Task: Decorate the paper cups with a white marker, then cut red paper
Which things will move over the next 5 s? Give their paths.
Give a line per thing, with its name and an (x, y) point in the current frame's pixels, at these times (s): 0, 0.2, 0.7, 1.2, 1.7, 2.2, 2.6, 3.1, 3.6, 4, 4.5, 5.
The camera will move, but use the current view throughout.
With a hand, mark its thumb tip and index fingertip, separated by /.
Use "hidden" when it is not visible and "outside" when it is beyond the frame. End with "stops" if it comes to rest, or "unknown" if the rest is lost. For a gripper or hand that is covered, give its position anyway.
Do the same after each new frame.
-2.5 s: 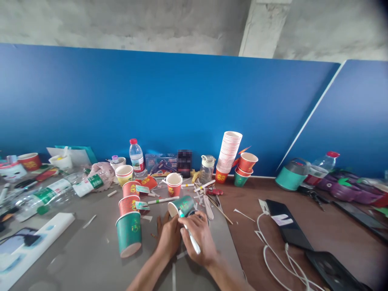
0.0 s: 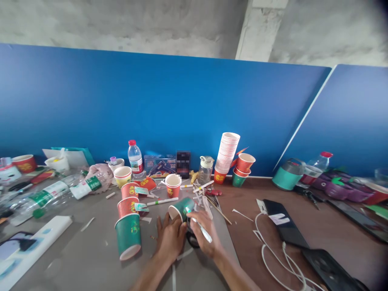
left hand: (182, 223)/(187, 219) (181, 222)/(187, 218) (180, 224)/(187, 218) (179, 224)/(186, 218) (179, 223)/(186, 221) (179, 223)/(186, 221) (179, 223)/(187, 219) (180, 224)/(187, 219) (181, 219)/(184, 217) (179, 215)/(180, 226) (179, 217)/(183, 226) (179, 218)/(184, 225)

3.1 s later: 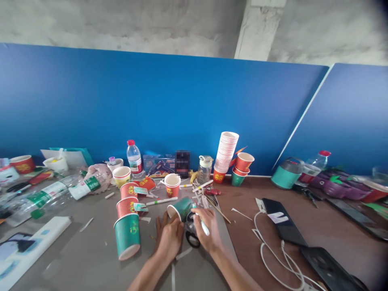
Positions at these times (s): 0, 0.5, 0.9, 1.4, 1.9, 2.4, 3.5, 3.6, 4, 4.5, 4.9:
white marker with teal tip: (202, 221) (197, 229) (201, 221) (200, 222) (201, 221) (200, 222) (198, 222) (198, 223) (198, 223) (193, 236) (196, 226)
left hand: (179, 223)/(186, 218) (180, 218)/(183, 216) (178, 215)/(180, 225) (178, 216)/(182, 225) (179, 217)/(183, 224) (179, 217)/(183, 225) (179, 217)/(183, 225) (179, 217)/(183, 225) (179, 217)/(182, 226) (178, 220)/(184, 226) (180, 222)/(186, 220)
right hand: (195, 217)/(188, 215) (190, 224)/(183, 221) (193, 218)/(187, 215) (194, 218)/(187, 214) (195, 216)/(189, 213) (196, 216)/(190, 214) (194, 217)/(188, 215) (194, 217)/(188, 215) (194, 218)/(187, 215) (188, 226)/(180, 221) (189, 224)/(181, 219)

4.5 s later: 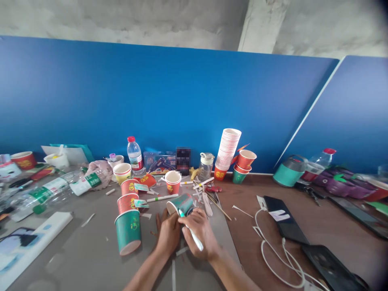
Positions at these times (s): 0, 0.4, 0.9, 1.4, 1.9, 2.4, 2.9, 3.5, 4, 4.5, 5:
white marker with teal tip: (193, 234) (196, 224) (197, 223) (199, 218) (197, 224) (201, 220) (199, 223) (201, 218) (202, 220) (205, 213) (205, 215)
left hand: (179, 218)/(185, 223) (180, 220)/(187, 218) (180, 220)/(187, 218) (181, 220)/(187, 216) (180, 220)/(187, 214) (180, 221)/(188, 216) (180, 220)/(187, 216) (180, 221)/(188, 215) (181, 220)/(188, 214) (180, 221)/(186, 217) (183, 218)/(187, 219)
right hand: (188, 223)/(180, 219) (189, 222)/(181, 217) (190, 222)/(183, 218) (195, 216)/(190, 207) (192, 220)/(186, 216) (195, 218)/(189, 214) (193, 220)/(187, 216) (196, 218)/(189, 213) (196, 217)/(190, 212) (200, 210)/(195, 204) (199, 212)/(194, 206)

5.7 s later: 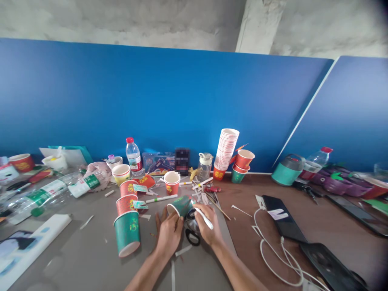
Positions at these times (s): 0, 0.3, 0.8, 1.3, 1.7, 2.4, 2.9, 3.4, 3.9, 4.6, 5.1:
white marker with teal tip: (202, 216) (202, 217) (203, 216) (203, 217) (200, 221) (195, 230) (196, 225) (195, 227) (200, 221) (201, 218) (196, 225)
right hand: (198, 212)/(193, 207) (197, 213)/(191, 209) (198, 213)/(192, 208) (198, 213)/(193, 208) (194, 219)/(188, 214) (191, 223)/(185, 218) (191, 223)/(184, 218) (192, 221)/(185, 217) (194, 219)/(188, 214) (196, 215)/(191, 210) (193, 220)/(187, 215)

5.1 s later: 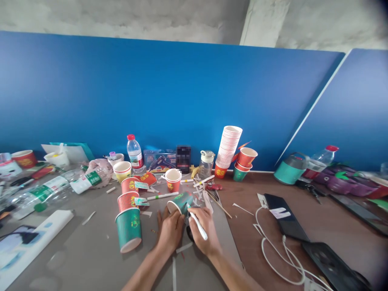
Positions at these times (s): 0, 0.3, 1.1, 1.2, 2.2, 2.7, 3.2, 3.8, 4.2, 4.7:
left hand: (181, 216)/(186, 221) (180, 216)/(187, 219) (180, 216)/(186, 221) (181, 216)/(186, 220) (181, 216)/(187, 220) (181, 218)/(187, 217) (180, 220)/(187, 213) (183, 220)/(189, 216) (182, 220)/(190, 213) (182, 220)/(190, 210)

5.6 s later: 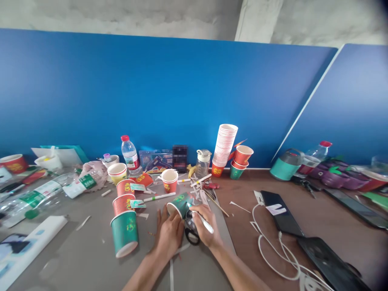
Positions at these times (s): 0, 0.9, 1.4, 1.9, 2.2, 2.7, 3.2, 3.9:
white marker with teal tip: (203, 221) (201, 221) (197, 232) (198, 228) (203, 218) (201, 221) (199, 224) (199, 225)
left hand: (179, 221)/(186, 214) (179, 222)/(187, 214) (179, 222)/(187, 215) (179, 217)/(185, 213) (179, 219)/(185, 214) (179, 218)/(182, 222) stops

